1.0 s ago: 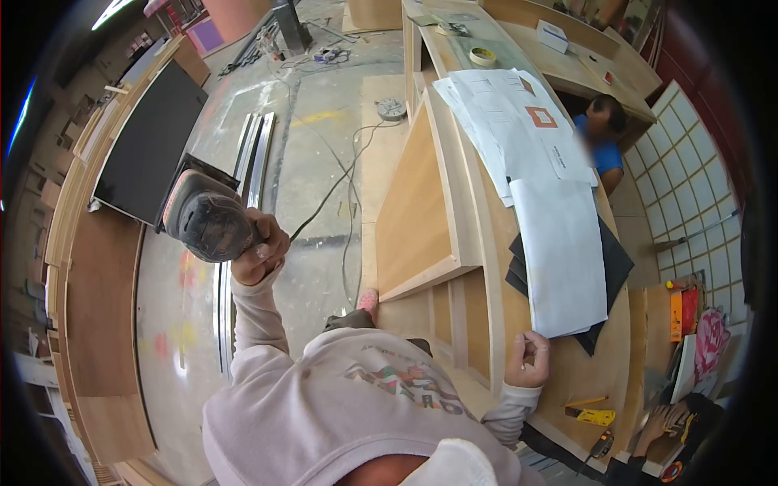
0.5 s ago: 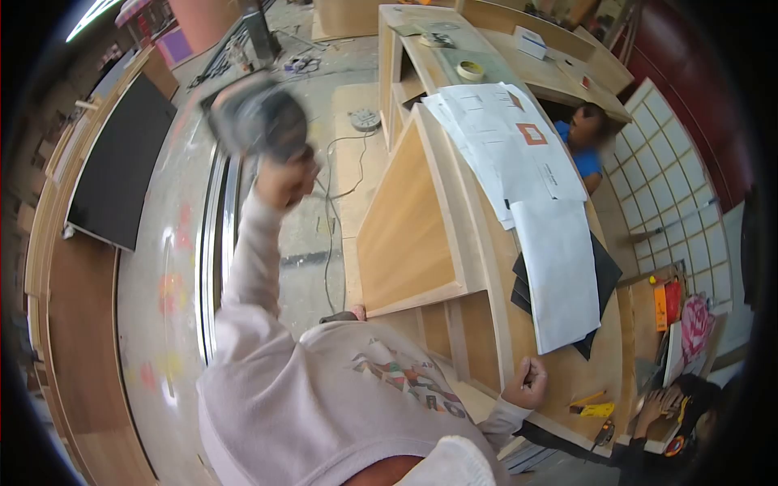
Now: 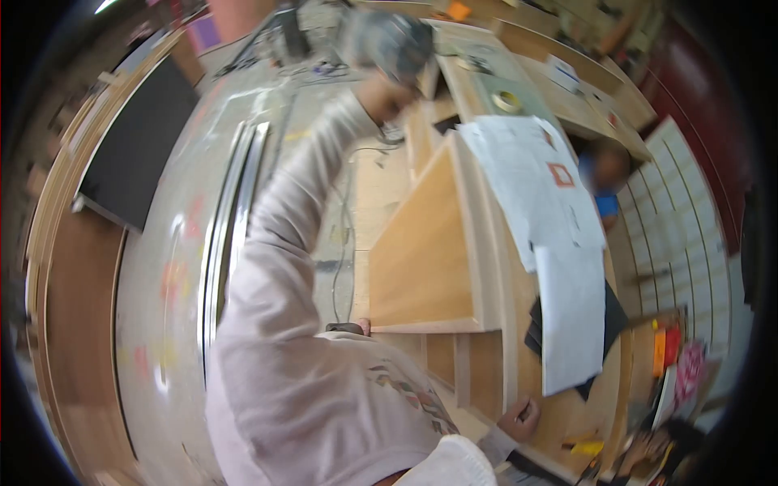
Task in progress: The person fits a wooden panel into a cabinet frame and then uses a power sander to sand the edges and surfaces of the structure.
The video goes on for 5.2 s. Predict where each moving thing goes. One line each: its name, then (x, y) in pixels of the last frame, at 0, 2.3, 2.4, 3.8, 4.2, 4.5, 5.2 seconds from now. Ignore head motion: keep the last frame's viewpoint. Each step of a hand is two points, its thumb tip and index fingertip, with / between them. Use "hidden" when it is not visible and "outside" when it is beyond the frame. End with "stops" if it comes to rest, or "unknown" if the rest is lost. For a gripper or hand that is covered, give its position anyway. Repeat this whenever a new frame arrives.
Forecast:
grey and orange corded power sander: (387, 43) (304, 323) (302, 346) (351, 286) (351, 249) (340, 226) (422, 230)
left hand: (395, 110)/(398, 103) (294, 349)/(289, 348) (288, 369)/(295, 371) (327, 314)/(332, 311) (302, 268)/(312, 263) (281, 229)/(290, 229) (330, 176)/(340, 172)
right hand: (524, 394)/(527, 394) (312, 377)/(337, 376) (283, 362)/(322, 368) (336, 290)/(370, 305) (331, 255)/(363, 269) (322, 234)/(350, 253) (391, 245)/(425, 241)

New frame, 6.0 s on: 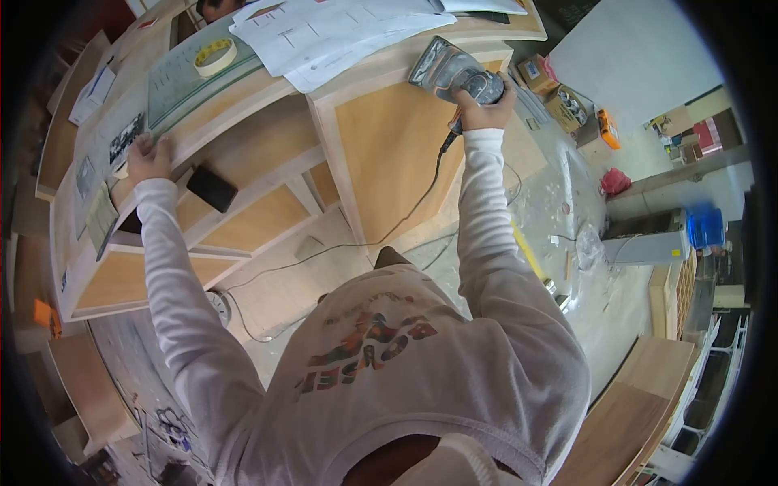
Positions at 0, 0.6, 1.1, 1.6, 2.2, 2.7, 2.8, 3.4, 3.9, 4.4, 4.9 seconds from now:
grey and orange corded power sander: (453, 74) (447, 66) (433, 65) (418, 75) (422, 70) (376, 79) (394, 75) (338, 94) (433, 68) (337, 100) (426, 66)
right hand: (460, 86)/(497, 72) (445, 81)/(484, 61) (430, 93)/(466, 65) (416, 96)/(459, 70) (420, 89)/(465, 66) (380, 104)/(418, 72) (391, 97)/(434, 69) (345, 131)/(369, 95) (426, 82)/(475, 68) (343, 135)/(360, 101) (422, 89)/(464, 66)

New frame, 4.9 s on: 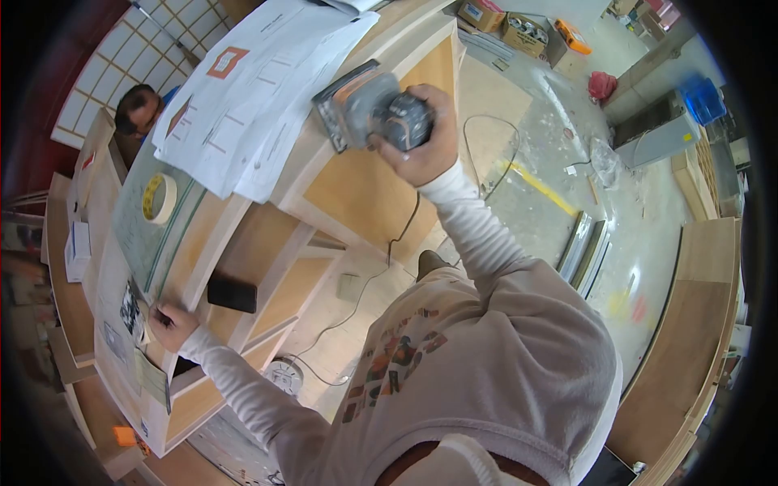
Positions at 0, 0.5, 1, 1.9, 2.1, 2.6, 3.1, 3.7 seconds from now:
grey and orange corded power sander: (371, 109) (467, 25) (480, 27) (323, 266) (315, 252) (316, 250) (324, 256) (316, 268)
left hand: (159, 302)/(155, 301) (154, 311)/(153, 312) (179, 307)/(175, 310) (326, 279)/(343, 254) (314, 267)/(334, 244) (315, 266)/(334, 245) (335, 276)/(352, 252) (402, 317)/(399, 320)
right hand: (379, 137)/(414, 89) (470, 32)/(504, 15) (481, 36)/(516, 16) (349, 291)/(337, 274) (338, 280)/(327, 260) (332, 284)/(327, 262) (341, 282)/(338, 262) (326, 270)/(313, 261)

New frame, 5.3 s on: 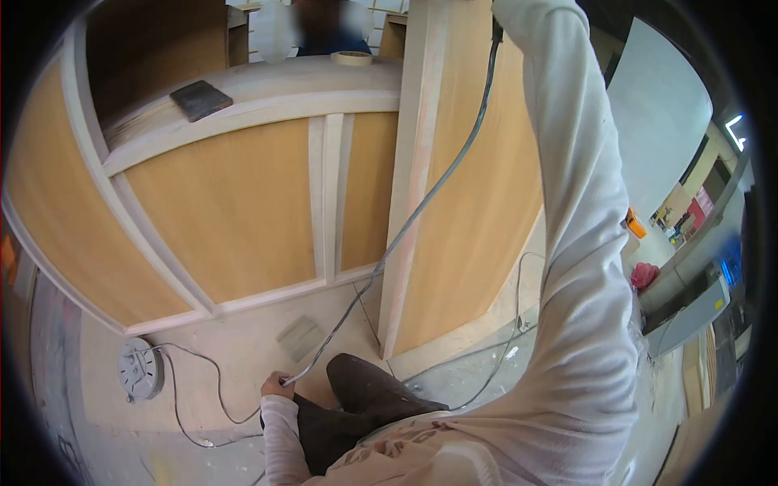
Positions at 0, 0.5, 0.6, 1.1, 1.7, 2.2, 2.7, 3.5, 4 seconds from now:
grey and orange corded power sander: hidden (431, 63) (444, 12) (446, 4) outside (426, 94) (433, 20) (401, 178) (398, 152)

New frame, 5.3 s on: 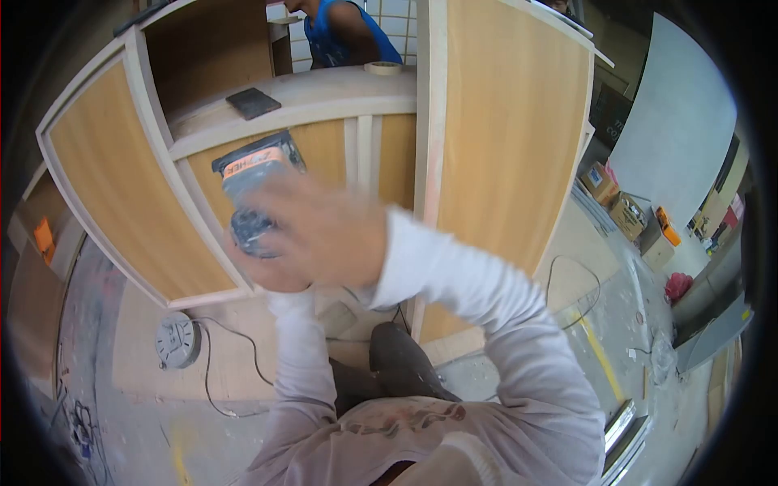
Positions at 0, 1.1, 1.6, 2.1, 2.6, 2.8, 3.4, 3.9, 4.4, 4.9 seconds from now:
grey and orange corded power sander: (259, 185) outside outside outside outside outside (239, 197) (276, 215) (424, 244) (422, 240)
left hand: (265, 226)/(238, 209) outside outside unknown
right hand: (283, 212)/(261, 181) outside outside unknown

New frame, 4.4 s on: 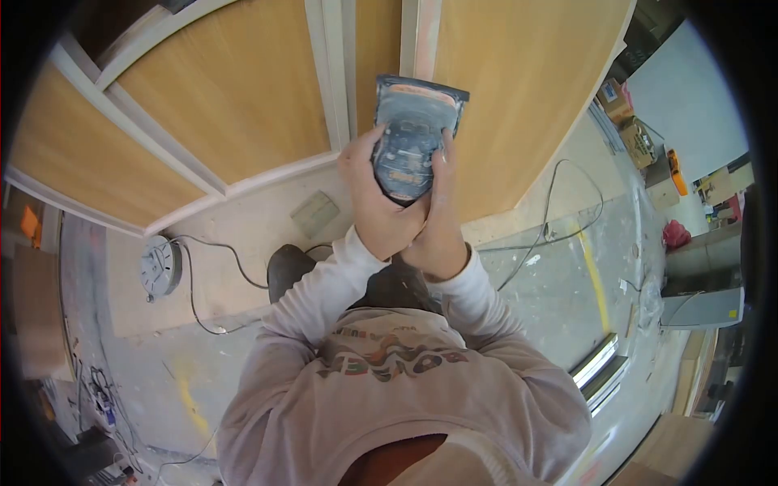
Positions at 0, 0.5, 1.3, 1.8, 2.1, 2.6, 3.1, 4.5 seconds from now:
grey and orange corded power sander: (415, 131) (413, 125) (404, 55) (415, 15) (408, 99) (421, 10) (418, 118) (416, 100)
left hand: (424, 181)/(376, 129) (427, 182)/(393, 126) (454, 215)/(447, 166) (429, 215)/(426, 185) (415, 239)/(414, 218) (447, 225)/(428, 171) (453, 234)/(435, 192) (283, 251)/(279, 237)
right hand: (388, 207)/(434, 143) (398, 175)/(441, 121) (416, 92)/(454, 26) (418, 45)/outside (413, 135)/(456, 86) (419, 29)/outside (420, 155)/(465, 113) (413, 136)/(467, 91)

